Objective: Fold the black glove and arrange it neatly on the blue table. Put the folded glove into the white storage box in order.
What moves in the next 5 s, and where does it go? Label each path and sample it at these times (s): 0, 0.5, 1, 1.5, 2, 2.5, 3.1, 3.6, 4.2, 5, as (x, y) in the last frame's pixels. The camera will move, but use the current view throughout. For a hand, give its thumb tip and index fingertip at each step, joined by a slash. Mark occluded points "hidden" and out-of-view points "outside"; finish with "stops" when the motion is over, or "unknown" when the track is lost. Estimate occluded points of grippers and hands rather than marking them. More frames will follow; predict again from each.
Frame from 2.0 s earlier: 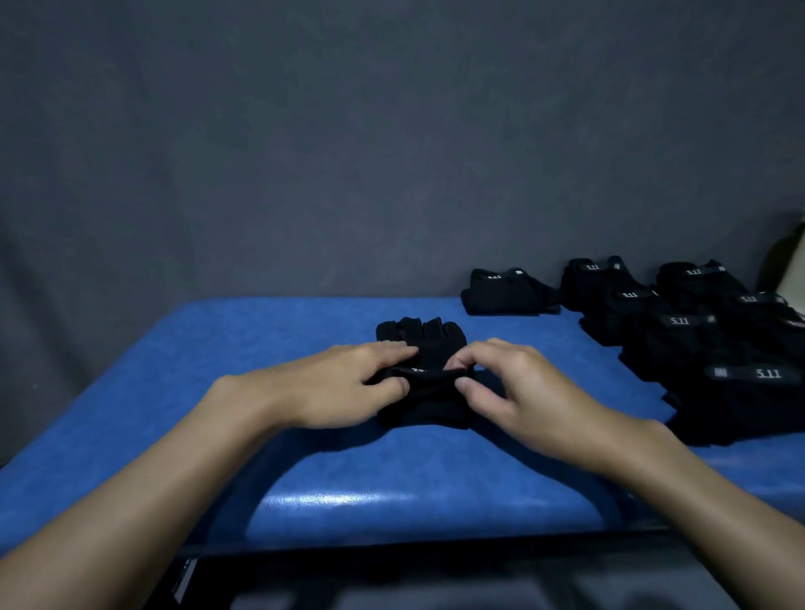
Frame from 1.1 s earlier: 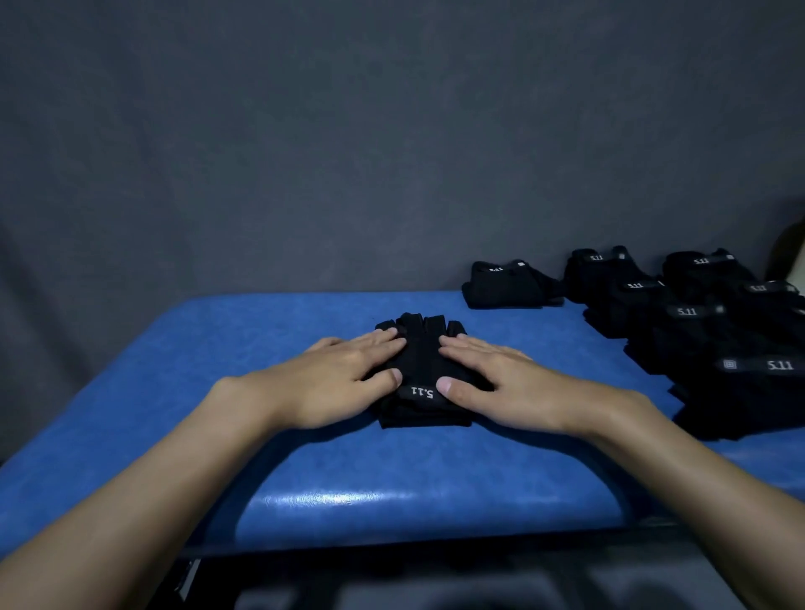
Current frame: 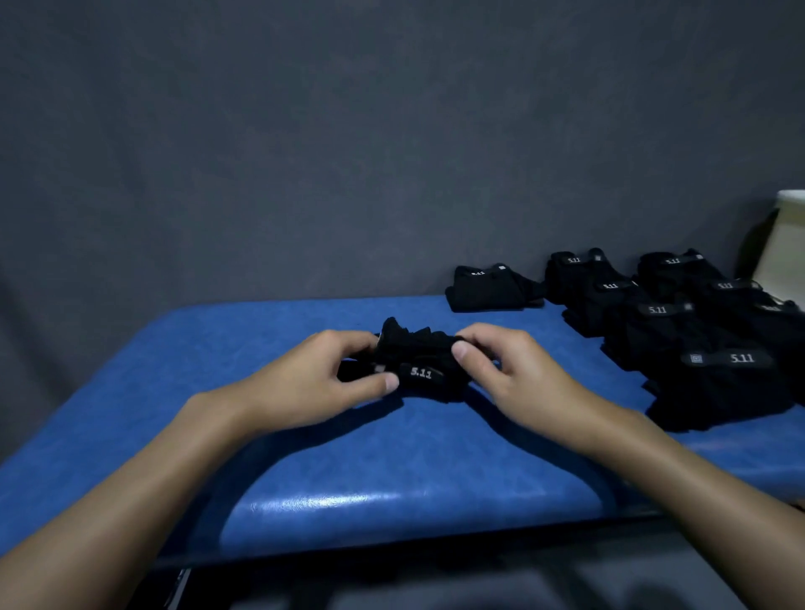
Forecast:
black 5.11 glove: (421, 362) (419, 343) (415, 346) (424, 347) (485, 334) (484, 324) (431, 321) stops
left hand: (396, 379)/(395, 372) (394, 327)/(391, 358) (386, 337)/(369, 316) (403, 363)/(395, 303) (483, 348)/(467, 296) (497, 337)/(475, 288) (731, 320)/(711, 325) outside outside outside
right hand: (450, 346)/(448, 363) (446, 327)/(449, 348) (435, 323)/(450, 340) (438, 377)/(441, 312) (509, 344)/(505, 295) (521, 336)/(515, 292) (736, 325)/(707, 291) outside outside outside

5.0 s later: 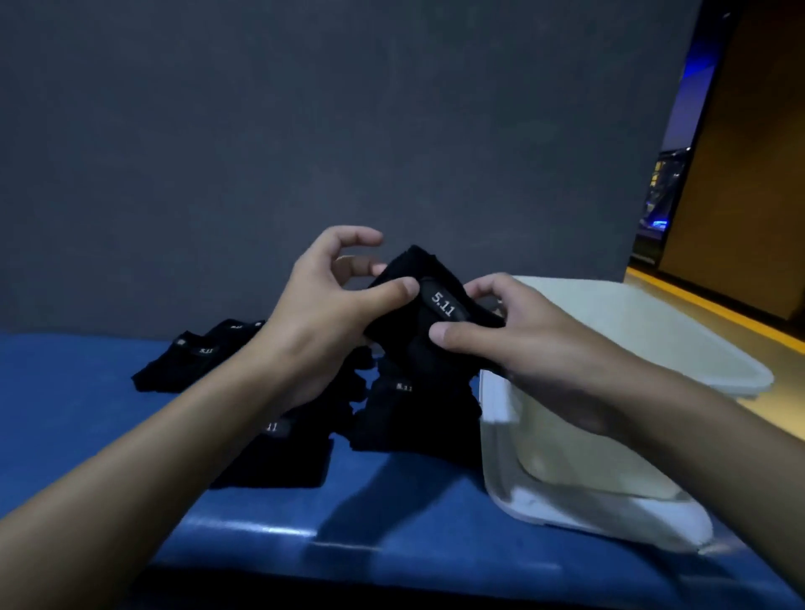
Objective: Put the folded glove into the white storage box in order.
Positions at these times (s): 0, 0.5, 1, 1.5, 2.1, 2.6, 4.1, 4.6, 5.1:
black 5.11 glove: (425, 317) (540, 260) (550, 320) (541, 357) (540, 369) stops
black 5.11 glove: (413, 418) (413, 418) (413, 418) (413, 418) (413, 418) (413, 418) (420, 437) (416, 443) (424, 352)
left hand: (410, 281)/(386, 240) (540, 208)/(521, 184) (524, 312)/(521, 297) (517, 316)/(513, 298) (518, 315)/(515, 298) (508, 301)/(513, 292) (387, 428)/(386, 398) (388, 434)/(390, 399) (378, 323)/(368, 299)
right hand: (429, 330)/(443, 300) (558, 245)/(555, 192) (560, 306)/(550, 265) (543, 350)/(532, 337) (535, 384)/(523, 352) (542, 359)/(533, 315) (414, 423)/(426, 407) (411, 456)/(415, 431) (424, 366)/(433, 338)

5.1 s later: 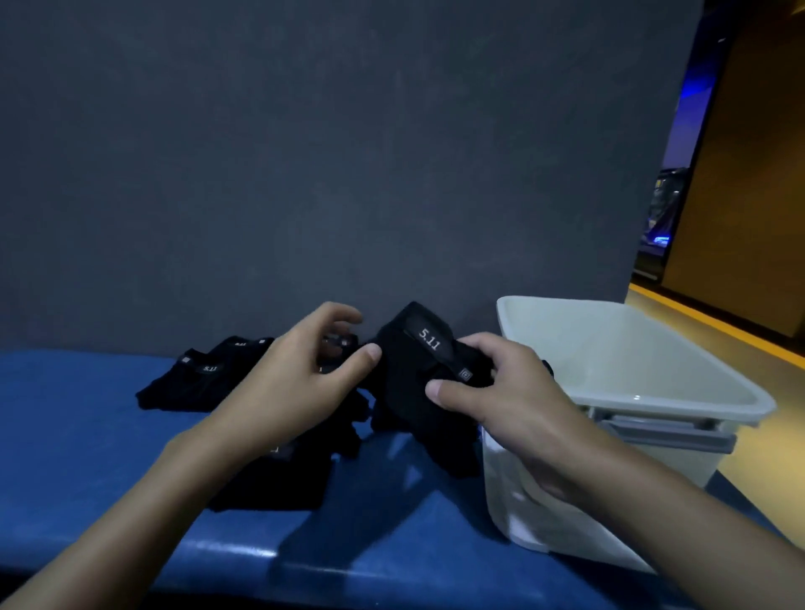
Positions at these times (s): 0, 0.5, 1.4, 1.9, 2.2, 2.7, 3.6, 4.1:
black 5.11 glove: (425, 375) (590, 273) (595, 386) (593, 398) (588, 400) (594, 400) (594, 384) (594, 384)
left hand: (380, 346)/(371, 322) (570, 251)/(569, 224) (578, 365)/(596, 358) (575, 375)/(594, 369) (584, 372)/(594, 357) (579, 402)/(590, 374) (550, 322)/(557, 319) (295, 386)/(308, 377)
right hand: (425, 388)/(435, 360) (584, 288)/(597, 263) (673, 368)/(671, 327) (672, 371)/(673, 329) (674, 371)/(675, 328) (672, 374)/(678, 331) (620, 333)/(609, 316) (351, 422)/(350, 406)

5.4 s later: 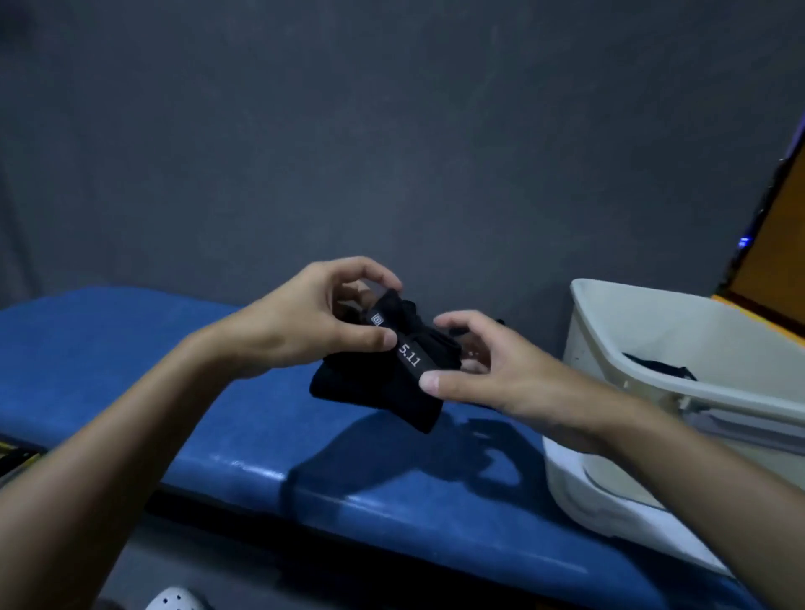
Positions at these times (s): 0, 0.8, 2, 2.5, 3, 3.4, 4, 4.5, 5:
black 5.11 glove: (390, 365) (696, 281) (623, 361) (611, 367) (613, 366) (610, 365) (631, 364) stops
left hand: (398, 341)/(404, 296) (690, 238)/(667, 188) (598, 321)/(597, 303) (610, 318)/(598, 304) (596, 321)/(602, 304) (595, 319)/(599, 304) (596, 315)/(604, 301) (476, 305)/(487, 307) (356, 355)/(337, 331)
right hand: (420, 385)/(427, 325) (715, 284)/(699, 258) (629, 367)/(617, 353) (615, 388)/(604, 370) (614, 392)/(587, 356) (608, 383)/(586, 358) (616, 363)/(598, 339) (542, 295)/(533, 280) (377, 362)/(388, 345)

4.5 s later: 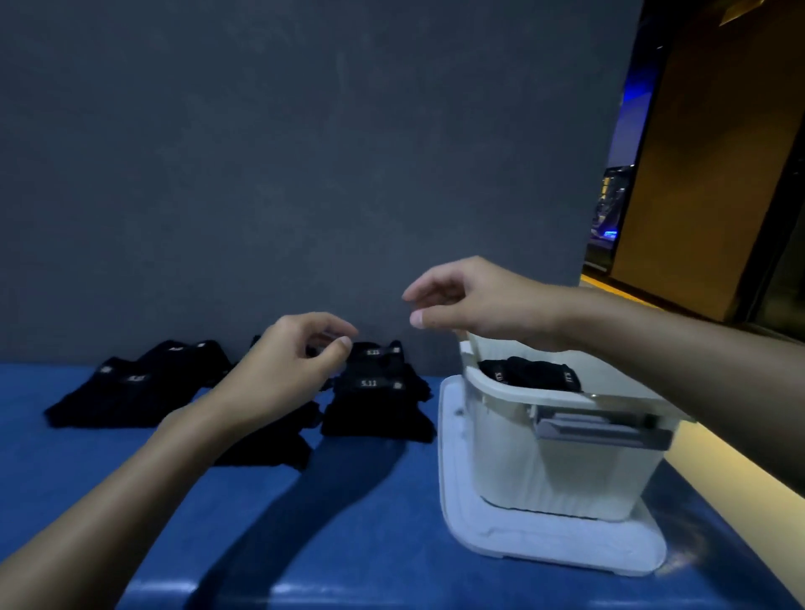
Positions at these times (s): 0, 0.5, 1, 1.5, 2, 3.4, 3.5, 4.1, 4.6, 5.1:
black 5.11 glove: (264, 447) (264, 447) (227, 434) (235, 430) (268, 401) (531, 272) (557, 276) (605, 358) (583, 389) (578, 397)
left hand: (349, 337)/(363, 336) (230, 407)/(210, 381) (234, 403)/(209, 392) (247, 393)/(223, 354) (251, 342)/(232, 315) (528, 224)/(522, 184) (559, 230)/(553, 194) (583, 338)/(600, 335) (580, 390)/(608, 377) (583, 395)/(596, 385)
right hand: (410, 320)/(403, 304) (255, 412)/(271, 388) (252, 418)/(261, 410) (256, 411)/(284, 376) (316, 347)/(315, 345) (539, 273)/(540, 248) (566, 278)/(566, 256) (630, 313)/(616, 311) (628, 347)/(616, 343) (631, 356)/(621, 355)

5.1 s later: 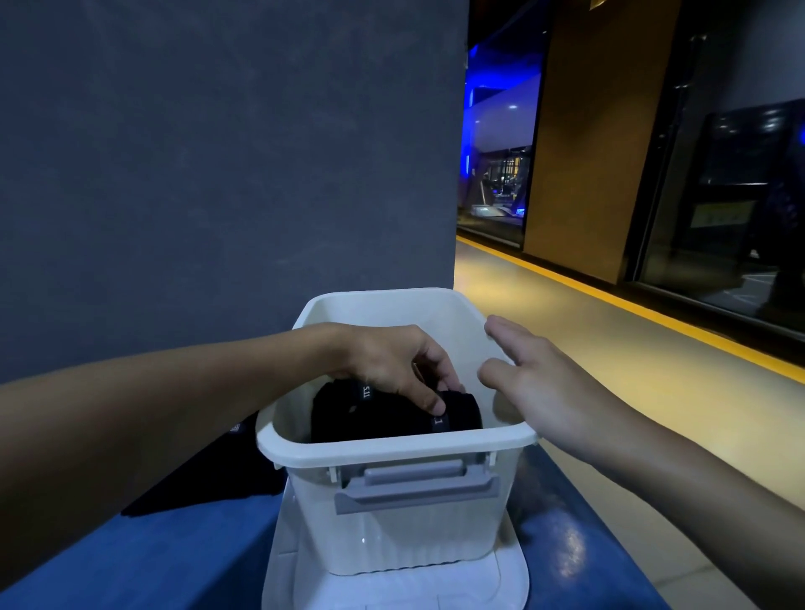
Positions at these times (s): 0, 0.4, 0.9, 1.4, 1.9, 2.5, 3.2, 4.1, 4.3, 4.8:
black 5.11 glove: (434, 413) (435, 415) (434, 414) (415, 399) hidden hidden hidden hidden hidden hidden
black 5.11 glove: (214, 475) (214, 475) (214, 475) (214, 475) (214, 475) (177, 468) (179, 531) (66, 528) outside (217, 325)
left hand: (443, 408)/(458, 392) (447, 415)/(466, 402) (447, 410)/(463, 399) (389, 334)/(403, 326) (85, 394)/(103, 395) (141, 485)/(159, 449) (143, 504)/(127, 493) (56, 453)/(67, 393) outside/(8, 339) (95, 326)/(104, 298)
right hand: (477, 360)/(471, 360) (478, 360)/(467, 352) (478, 359)/(471, 359) (455, 316)/(466, 298) (171, 367)/(180, 346) (191, 458)/(214, 422) (162, 505)/(200, 475) (82, 502)/(121, 471) (5, 480)/(64, 400) (237, 314)/(242, 264)

